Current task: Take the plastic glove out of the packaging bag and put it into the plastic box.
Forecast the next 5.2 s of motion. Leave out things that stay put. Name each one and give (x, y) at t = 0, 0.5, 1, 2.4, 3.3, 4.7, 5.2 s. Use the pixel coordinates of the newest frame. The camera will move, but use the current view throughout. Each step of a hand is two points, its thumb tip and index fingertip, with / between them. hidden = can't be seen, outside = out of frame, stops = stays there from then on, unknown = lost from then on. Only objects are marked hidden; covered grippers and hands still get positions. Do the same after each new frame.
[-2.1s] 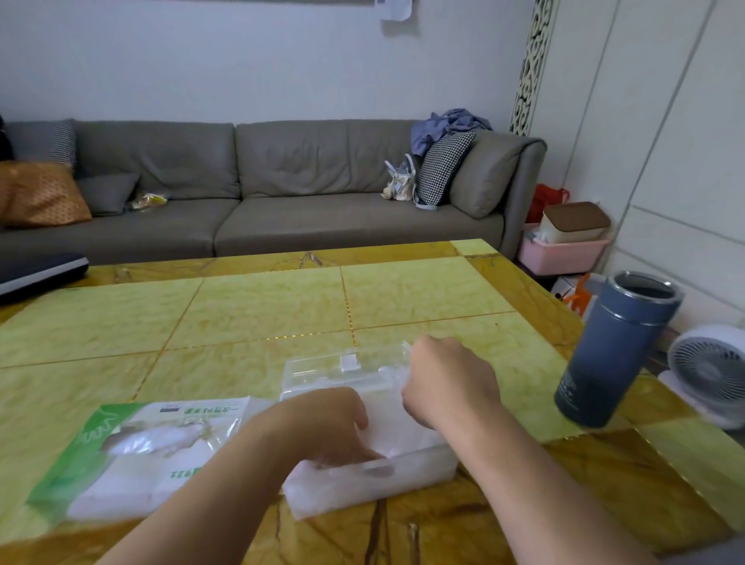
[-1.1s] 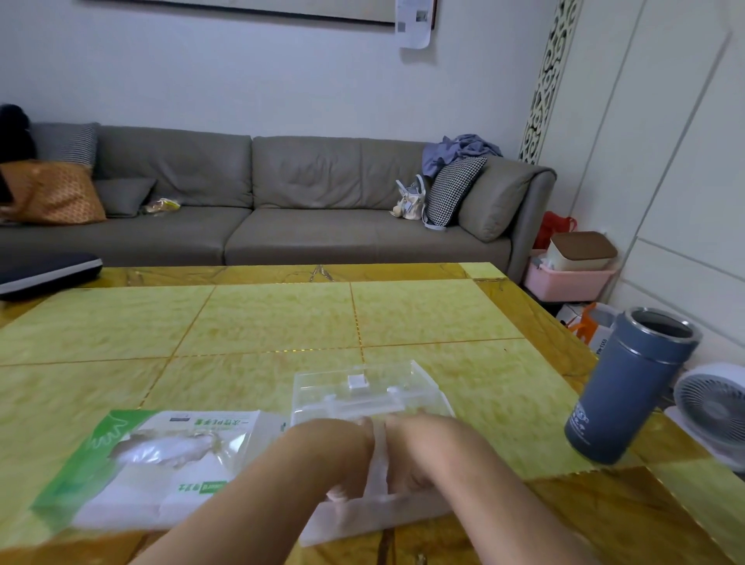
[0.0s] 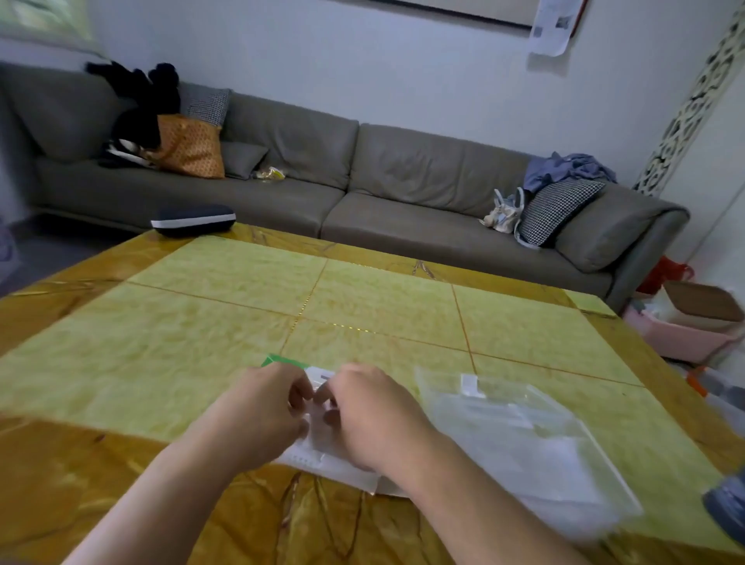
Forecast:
clear plastic glove: (317, 414) (313, 402) (304, 404) (361, 319) (494, 437) (515, 474) (502, 479)
left hand: (297, 424)/(312, 402) (298, 418)/(310, 391) (297, 419)/(297, 391) (293, 300)/(312, 294) (468, 319)/(455, 315) (509, 492)/(517, 465) (472, 473)/(470, 460)
right hand: (338, 406)/(322, 404) (338, 374)/(329, 384) (328, 407)/(313, 410) (426, 284)/(408, 288) (561, 373)/(569, 389) (543, 470)/(529, 463) (522, 517)/(509, 473)

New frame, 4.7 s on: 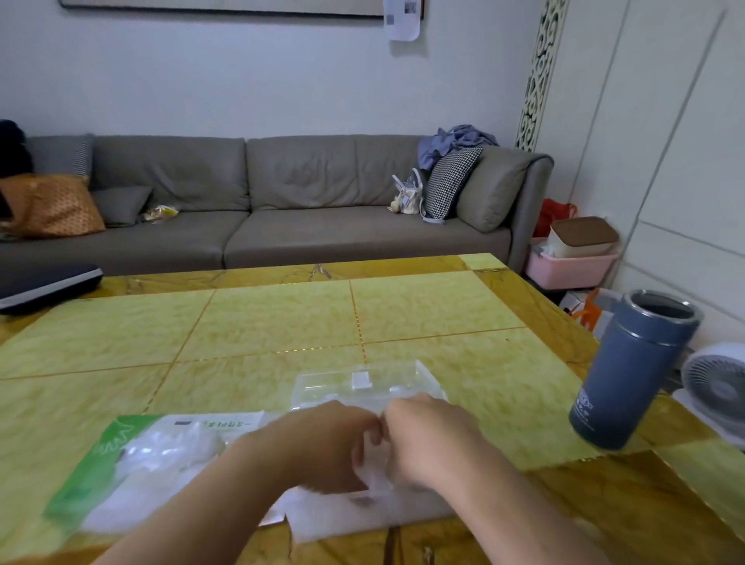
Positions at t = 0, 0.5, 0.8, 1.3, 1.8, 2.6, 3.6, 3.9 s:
clear plastic glove: hidden hidden hidden hidden (159, 448) (179, 357) (347, 410) (385, 421)
left hand: (369, 480)/(379, 450) (342, 472)/(346, 458) (328, 449)/(344, 442) (201, 413)/(225, 399) (157, 454)/(138, 443) (66, 352)/(120, 350) (295, 361)/(301, 350) (366, 421)/(371, 400)
right hand: (397, 448)/(390, 443) (395, 498)/(391, 456) (393, 482)/(392, 446) (320, 368)/(308, 385) (182, 430)/(172, 440) (256, 299)/(234, 299) (409, 377)/(403, 381) (424, 400)/(419, 408)

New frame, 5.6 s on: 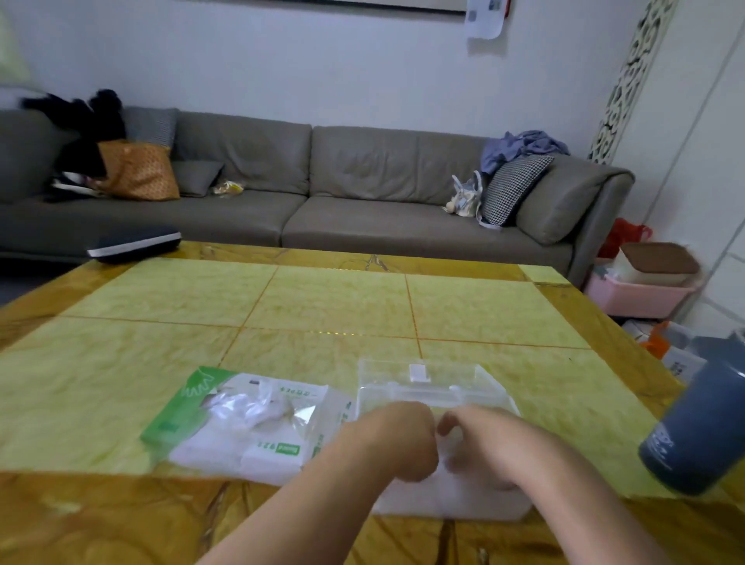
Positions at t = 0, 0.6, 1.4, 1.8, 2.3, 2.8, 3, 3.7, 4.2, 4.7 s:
clear plastic glove: hidden hidden (237, 351) (273, 349) (341, 408) (417, 412) (452, 418) (447, 449) (436, 455) (442, 455)
left hand: (402, 450)/(404, 450) (217, 377)/(240, 365) (230, 408)/(232, 390) (234, 332)/(249, 333) (316, 358)/(318, 372) (408, 324)/(410, 298) (433, 405)/(433, 388) (435, 477)/(431, 441) (387, 448)/(408, 427) (391, 446)/(408, 440)
right hand: (454, 459)/(440, 434) (390, 363)/(372, 374) (256, 279)/(262, 318) (306, 289)/(316, 335) (369, 340)/(383, 349) (467, 364)/(479, 386) (487, 390)/(504, 411) (470, 414)/(462, 401) (447, 490)/(467, 467) (469, 450)/(449, 434)

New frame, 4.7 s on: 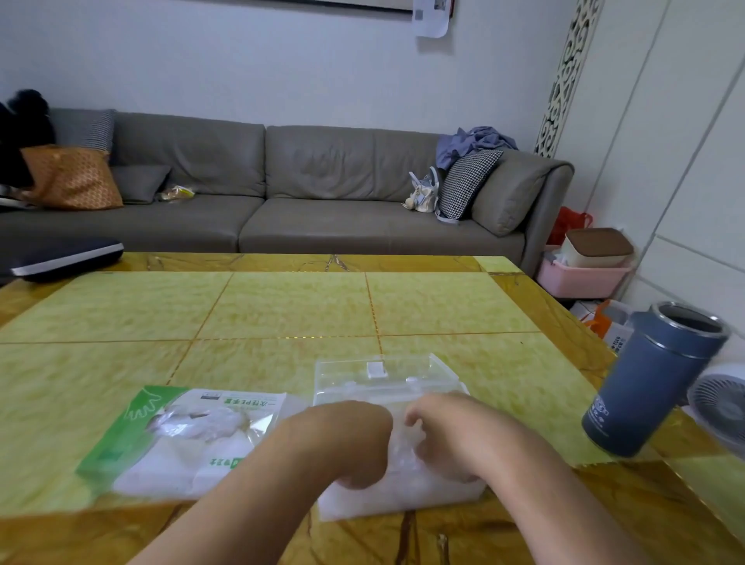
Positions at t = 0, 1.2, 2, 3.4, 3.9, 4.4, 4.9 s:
clear plastic glove: hidden (179, 431) (185, 332) (375, 405) (415, 421) (409, 443) (388, 453)
left hand: (351, 446)/(370, 438) (144, 450)/(171, 434) (171, 408)/(171, 378) (373, 350)/(378, 320) (417, 457)/(397, 416) (398, 475)/(395, 435) (366, 467)/(391, 428)
right hand: (428, 441)/(411, 427) (199, 431)/(189, 434) (238, 301)/(207, 284) (406, 362)/(417, 386) (447, 383)/(462, 398) (432, 393)/(423, 393) (414, 488)/(411, 440)

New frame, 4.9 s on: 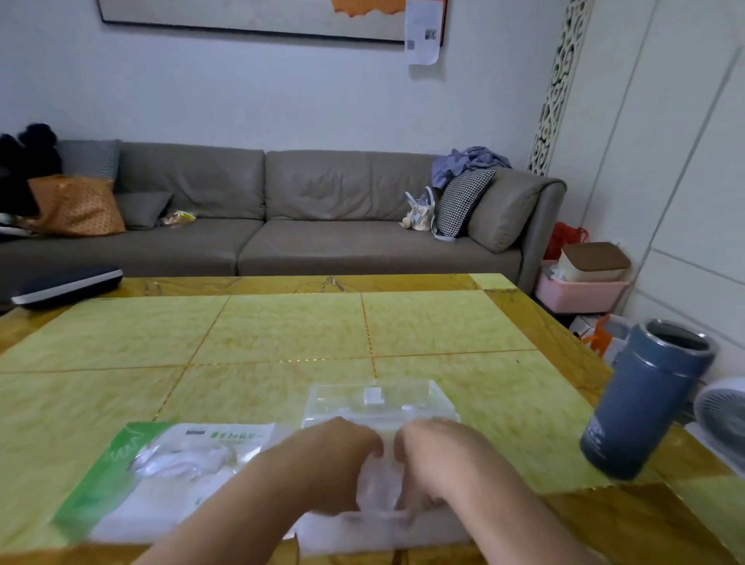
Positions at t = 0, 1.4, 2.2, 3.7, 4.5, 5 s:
clear plastic glove: (380, 480) (398, 484) hidden hidden hidden hidden
clear plastic glove: hidden hidden (178, 459) (252, 443) (353, 439) (371, 450)
left hand: (356, 495)/(383, 453) (355, 483)/(357, 467) (143, 466)/(153, 450) (218, 416)/(236, 409) (326, 329)/(339, 376) (358, 393)/(350, 369)
right hand: (407, 517)/(404, 465) (410, 479)/(402, 462) (216, 428)/(191, 420) (252, 385)/(275, 375) (396, 394)/(417, 397) (426, 410)/(438, 418)

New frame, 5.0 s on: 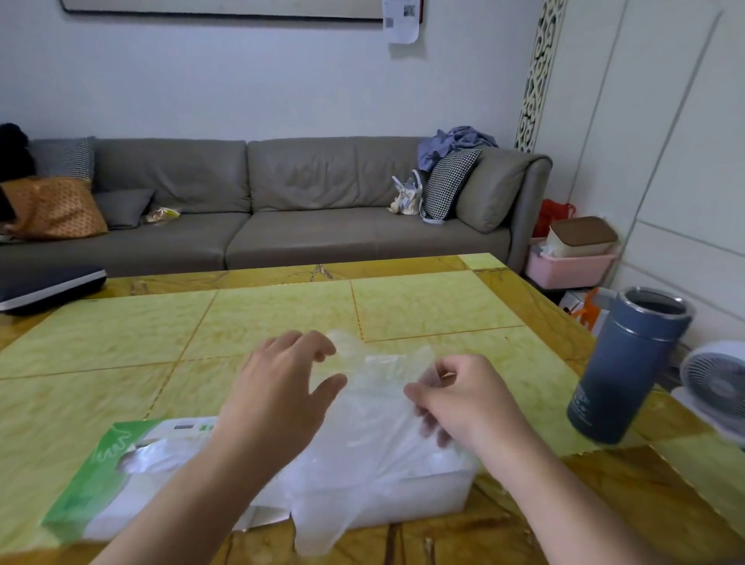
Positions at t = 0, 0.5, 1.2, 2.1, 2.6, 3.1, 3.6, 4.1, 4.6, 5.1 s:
clear plastic glove: (361, 431) (395, 424) (380, 454) (387, 463) hidden hidden hidden hidden hidden hidden
clear plastic glove: hidden hidden hidden hidden hidden (152, 455) (154, 366) (221, 399) (329, 426) (393, 422)
left hand: (344, 377)/(335, 354) (387, 466)/(374, 434) (374, 476)/(366, 451) (356, 473)/(348, 427) (273, 402)/(298, 384) (146, 465)/(146, 446) (120, 434)/(135, 395) (196, 372)/(202, 383) (328, 380)/(315, 333) (375, 456)/(373, 420)
right hand: (414, 390)/(426, 396) (415, 390)/(450, 411) (389, 429)/(386, 417) (404, 459)/(390, 440) (373, 395)/(351, 392) (169, 440)/(159, 449) (213, 313)/(192, 325) (267, 386)/(268, 398) (376, 366)/(374, 377) (436, 401)/(429, 413)

